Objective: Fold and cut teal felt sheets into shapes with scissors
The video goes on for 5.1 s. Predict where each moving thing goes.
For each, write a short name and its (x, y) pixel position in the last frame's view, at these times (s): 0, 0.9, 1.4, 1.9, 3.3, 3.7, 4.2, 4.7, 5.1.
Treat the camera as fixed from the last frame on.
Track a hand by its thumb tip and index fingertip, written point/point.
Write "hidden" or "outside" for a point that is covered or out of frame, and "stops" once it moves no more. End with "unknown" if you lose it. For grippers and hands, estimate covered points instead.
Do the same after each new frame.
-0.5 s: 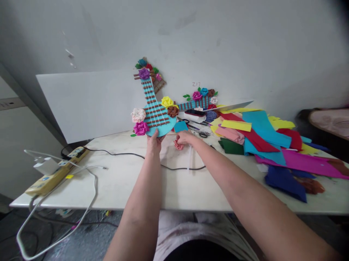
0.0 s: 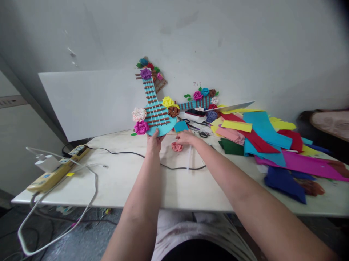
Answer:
teal lute craft with flowers: (155, 111) (157, 110) (161, 110) (163, 110) (167, 110) stops
peach-pink fabric flower: (177, 147) (182, 135) (183, 130) (183, 131) (182, 131) (183, 130) stops
left hand: (158, 127)/(153, 124) (160, 127)/(154, 124) (163, 128)/(156, 123) (164, 129)/(159, 124) (166, 129)/(161, 125) stops
right hand: (176, 144)/(177, 142) (181, 138)/(179, 132) (183, 131)/(185, 125) (184, 132)/(184, 125) (183, 128)/(185, 124) (184, 127)/(185, 123) (185, 126)/(189, 126) stops

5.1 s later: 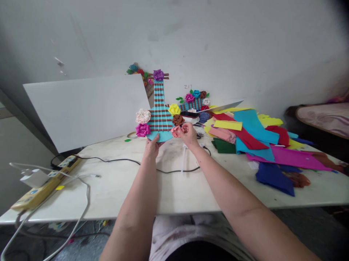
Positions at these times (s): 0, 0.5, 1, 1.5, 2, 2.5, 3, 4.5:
right hand: (178, 129)/(182, 127) (177, 130)/(179, 131) (177, 131)/(179, 133) (177, 131)/(178, 132) stops

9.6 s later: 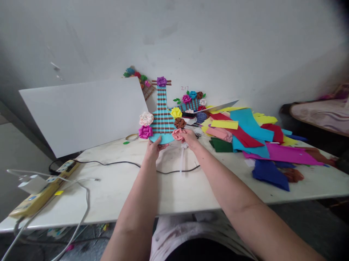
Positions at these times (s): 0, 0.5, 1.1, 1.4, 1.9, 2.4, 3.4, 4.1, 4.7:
teal lute craft with flowers: (162, 118) (162, 119) (162, 119) (163, 118) (162, 118) (163, 117) (161, 117) (151, 118) (157, 116)
peach-pink fabric flower: (178, 134) (178, 134) (178, 134) (179, 134) (178, 134) (179, 135) (179, 132) (174, 126) (179, 126)
right hand: (178, 134)/(178, 134) (178, 133)/(177, 134) (178, 134)/(177, 134) (178, 135)/(177, 134) (178, 135)/(177, 133) (178, 134)/(176, 133) (178, 132)/(177, 133) (169, 136)/(168, 139) (166, 137)/(167, 141)

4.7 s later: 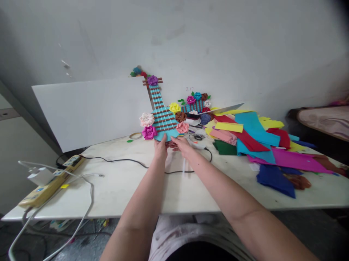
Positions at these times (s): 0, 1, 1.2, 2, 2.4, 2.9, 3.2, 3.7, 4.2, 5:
teal lute craft with flowers: (161, 116) (148, 121) (144, 125) (140, 130) (135, 133) (132, 138) (131, 140) stops
peach-pink fabric flower: (183, 127) (169, 126) (164, 128) (160, 128) (156, 127) (154, 130) (152, 130) stops
left hand: (167, 133)/(163, 131) (159, 135)/(154, 135) (155, 136)/(150, 136) (152, 140)/(148, 139) (151, 141)/(148, 141) (150, 142)/(146, 143) (148, 142)/(146, 141) (151, 143)/(147, 141) (157, 142)/(157, 141) (170, 138)/(169, 138)
right hand: (170, 137)/(171, 141) (168, 143)/(170, 146) (166, 145)/(169, 148) (162, 147)/(167, 150) (164, 147)/(167, 151) (164, 147)/(167, 150) (164, 147)/(167, 151) (164, 147)/(167, 151) (166, 145)/(168, 149) (180, 136)/(178, 138)

